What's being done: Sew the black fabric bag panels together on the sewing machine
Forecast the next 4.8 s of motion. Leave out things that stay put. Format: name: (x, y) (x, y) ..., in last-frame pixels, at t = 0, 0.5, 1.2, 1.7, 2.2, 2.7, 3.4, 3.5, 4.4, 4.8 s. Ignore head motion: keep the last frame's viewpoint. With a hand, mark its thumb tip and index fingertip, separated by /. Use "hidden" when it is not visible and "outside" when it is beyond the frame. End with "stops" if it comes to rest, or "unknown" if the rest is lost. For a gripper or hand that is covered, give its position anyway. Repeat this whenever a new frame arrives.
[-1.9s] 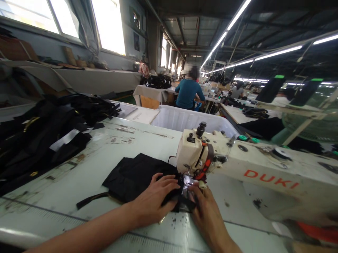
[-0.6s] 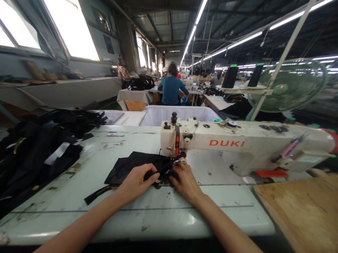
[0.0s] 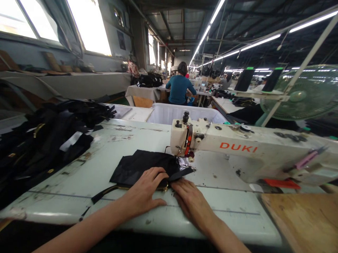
left hand: (165, 201)/(169, 180) (160, 187)/(166, 188) (170, 195)/(172, 192) (168, 195)/(169, 194) (169, 195)/(171, 192) (166, 197)/(174, 194) (170, 193)/(168, 190) (170, 194)/(169, 189) (168, 191)/(168, 188) (166, 180)/(170, 177)
right hand: (177, 194)/(168, 186) (173, 191)/(169, 192) (177, 201)/(170, 191) (180, 181)/(180, 180) (179, 181)/(177, 179) (176, 179)/(177, 176) (180, 159)/(182, 176) (180, 163)/(180, 173) (173, 187)/(170, 187) (174, 177)/(170, 178)

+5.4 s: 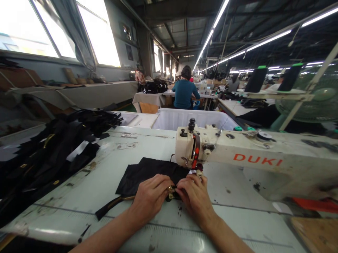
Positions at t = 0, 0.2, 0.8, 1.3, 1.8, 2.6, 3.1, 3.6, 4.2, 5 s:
left hand: (168, 187)/(175, 187) (167, 186)/(173, 188) (168, 192)/(176, 190) (171, 196)/(176, 193) (169, 195)/(175, 192) (167, 194)/(175, 193) (169, 195)/(175, 194) (171, 197)/(176, 195) (172, 199)/(176, 197) (177, 232)/(179, 207)
right hand: (179, 187)/(177, 189) (181, 188)/(182, 180) (185, 189)/(181, 187) (190, 191)/(183, 186) (189, 196)/(183, 191) (188, 193)/(183, 194) (185, 199)/(184, 182) (181, 197)/(178, 188) (184, 197)/(180, 196) (188, 212)/(183, 207)

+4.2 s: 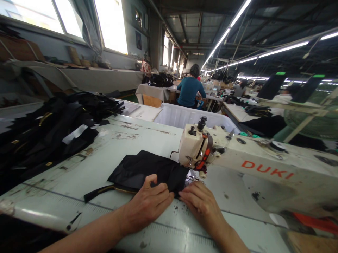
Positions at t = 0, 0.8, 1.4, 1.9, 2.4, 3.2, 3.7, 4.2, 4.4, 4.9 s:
left hand: (170, 198)/(174, 196) (172, 232)/(176, 207) (172, 213)/(180, 208) (177, 207)/(179, 205) (177, 201)/(178, 204) (177, 201)/(179, 205) (180, 207)/(182, 208) (170, 195)/(170, 193) (172, 201)/(173, 202) (176, 197)/(176, 201)
right hand: (182, 197)/(178, 196) (184, 213)/(179, 206) (206, 210)/(191, 201) (191, 209)/(185, 204) (190, 209)/(185, 204) (187, 213)/(182, 209) (189, 215)/(184, 211) (184, 216)/(180, 206) (184, 217)/(181, 209) (185, 216)/(182, 212)

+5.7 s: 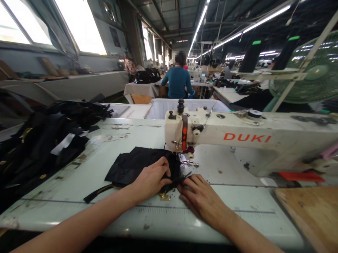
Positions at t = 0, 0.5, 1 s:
left hand: (170, 179)/(169, 177) (170, 175)/(173, 176) (170, 191)/(179, 185)

